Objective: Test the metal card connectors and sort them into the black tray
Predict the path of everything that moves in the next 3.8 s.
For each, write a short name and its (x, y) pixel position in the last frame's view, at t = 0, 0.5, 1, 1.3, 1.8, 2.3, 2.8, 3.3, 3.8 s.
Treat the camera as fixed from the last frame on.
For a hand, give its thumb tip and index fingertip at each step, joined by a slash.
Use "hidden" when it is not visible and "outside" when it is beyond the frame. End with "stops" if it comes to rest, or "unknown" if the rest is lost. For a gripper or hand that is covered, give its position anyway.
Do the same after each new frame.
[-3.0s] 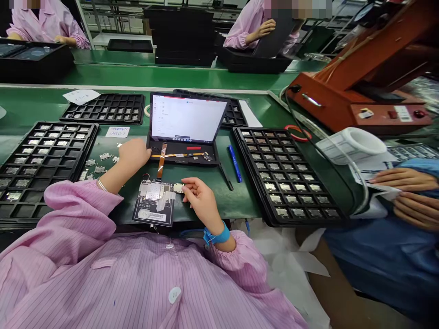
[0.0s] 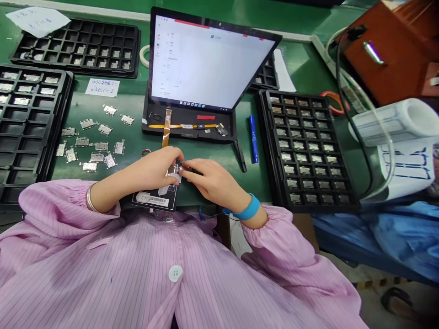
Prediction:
silver metal card connector: (177, 168) (176, 168) (185, 175) (187, 175) (199, 180) (198, 182) (201, 171) (204, 161) (204, 161)
small black card tray: hidden hidden hidden hidden hidden hidden (237, 167) (217, 173) (207, 162)
left hand: (177, 181)/(180, 164) (177, 181)/(180, 165) (184, 177)/(182, 163) (189, 183)/(189, 172) (197, 179)/(200, 182) (199, 183)/(197, 185) (194, 166)/(187, 168) (193, 132)/(186, 126) (124, 153)/(119, 143)
right hand: (190, 177)/(179, 174) (190, 176)/(175, 168) (194, 174)/(188, 159) (193, 179)/(195, 178) (200, 180)/(200, 180) (201, 183)/(199, 190) (241, 168)/(231, 176) (226, 176)/(215, 173) (213, 167)/(206, 161)

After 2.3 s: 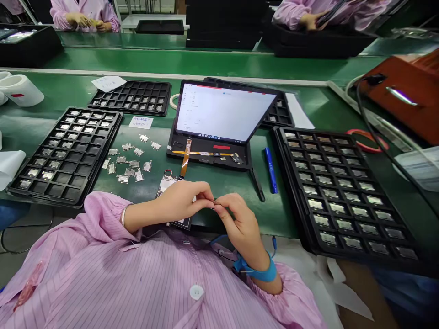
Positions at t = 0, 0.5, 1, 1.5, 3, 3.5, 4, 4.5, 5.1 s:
silver metal card connector: (213, 203) (217, 193) (220, 183) stops
silver metal card connector: (147, 165) (147, 165) (147, 165) (147, 164) (189, 208) (191, 215) (207, 189) (209, 190) (202, 191)
small black card tray: hidden (250, 193) (231, 196) (222, 186) (196, 211) (195, 217) hidden hidden hidden
left hand: (214, 203)/(212, 205) (209, 187)/(203, 189) (210, 159)/(204, 154) (150, 171)/(148, 162) (194, 203)/(194, 199) (197, 213)/(194, 211) (192, 201)/(193, 192) (195, 208)/(195, 191) (192, 205)/(192, 191)
right hand: (216, 204)/(213, 210) (253, 193)/(245, 201) (239, 200)/(230, 197) (228, 190)/(221, 185) (201, 212)/(200, 221) (195, 213)/(197, 226) (211, 191)/(212, 188) (214, 189)/(213, 186) (207, 190)/(205, 187)

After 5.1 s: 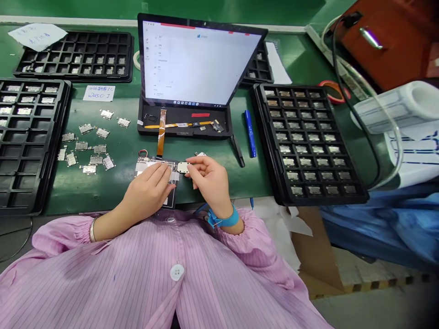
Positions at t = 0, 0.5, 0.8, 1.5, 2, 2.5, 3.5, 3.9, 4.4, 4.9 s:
left hand: (173, 184)/(172, 169) (173, 184)/(173, 170) (172, 184)/(175, 170) (185, 170)/(184, 166) (183, 172)/(183, 170) (183, 173)/(185, 167) stops

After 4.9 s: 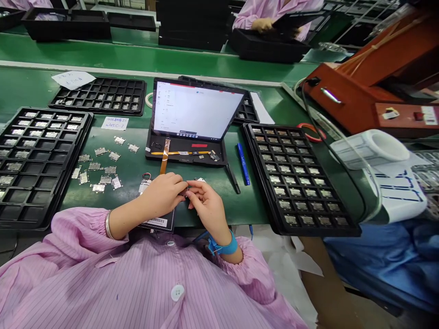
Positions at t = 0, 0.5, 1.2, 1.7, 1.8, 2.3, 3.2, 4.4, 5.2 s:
silver metal card connector: (187, 188) (186, 187) (183, 191) (180, 191) (180, 191) (180, 190) (184, 215) (186, 176) (186, 176)
silver metal card connector: (116, 183) (116, 183) (116, 183) (116, 183) (116, 183) (116, 183) (116, 183) (115, 183) (164, 205)
small black card tray: hidden hidden hidden hidden hidden hidden hidden (208, 186) (180, 206)
left hand: (183, 196)/(185, 190) (184, 193)/(185, 185) (163, 205)/(165, 194) (163, 206)/(165, 195) (163, 206)/(166, 194) (163, 204)/(166, 194) (181, 215)/(186, 216) (117, 187)/(120, 181) (170, 211)/(167, 197)
right hand: (187, 191)/(186, 184) (187, 191)/(186, 183) (188, 190)/(188, 183) (184, 196)/(179, 190) (184, 199)/(177, 192) (186, 198)/(175, 195) (189, 216)/(187, 218) (210, 188)/(209, 188) (184, 206)/(185, 205)

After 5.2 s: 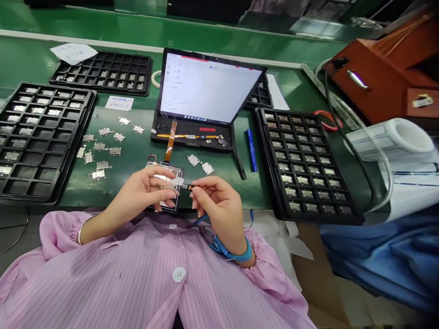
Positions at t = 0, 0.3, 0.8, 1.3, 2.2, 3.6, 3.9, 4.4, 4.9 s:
silver metal card connector: (171, 186) (173, 192) (175, 199) (187, 175) (187, 173) (192, 176) (191, 176) (191, 176) (188, 173)
small black card tray: (187, 187) (184, 192) (180, 201) hidden hidden hidden hidden hidden hidden
left hand: (178, 191)/(174, 179) (176, 191)/(179, 188) (179, 197)/(178, 193) (177, 183)/(178, 174) (174, 186)/(178, 177) (188, 176)/(190, 172) (185, 176)/(187, 176) (187, 177)/(191, 169) (182, 182)/(184, 172)
right hand: (192, 187)/(192, 186) (185, 192)/(193, 200) (178, 200)/(186, 204) (189, 177)/(192, 175) (192, 172)/(191, 169) (194, 172)/(196, 165) (191, 173)/(192, 165) (191, 174)/(192, 169) (191, 174)/(192, 170)

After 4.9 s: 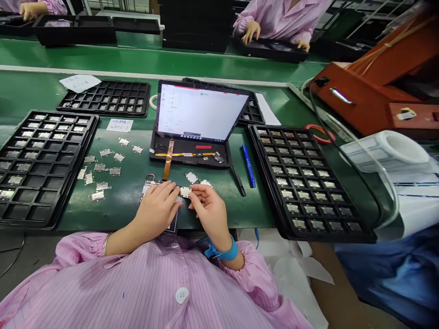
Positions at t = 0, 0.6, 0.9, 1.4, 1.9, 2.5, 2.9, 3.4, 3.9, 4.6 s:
silver metal card connector: (185, 192) (185, 192) (185, 192) (185, 191) (181, 193) (182, 192) (180, 202) (190, 206) (192, 204) (195, 200)
small black card tray: hidden hidden hidden hidden hidden hidden hidden hidden (227, 191) (207, 202)
left hand: (180, 201)/(181, 190) (180, 201)/(182, 189) (180, 201)/(182, 189) (180, 201)/(181, 189) (170, 197)/(177, 191) (169, 198)/(178, 192) (182, 206)/(183, 198) (187, 205)/(190, 207) (196, 198)/(196, 202) (138, 155)/(137, 149)
right hand: (189, 192)/(190, 188) (189, 193)/(190, 188) (189, 193)/(189, 189) (190, 193)/(190, 189) (187, 195)/(185, 191) (187, 198)/(184, 187) (187, 208)/(183, 200) (193, 206)/(194, 210) (228, 193)/(227, 195) (211, 203)/(213, 202)

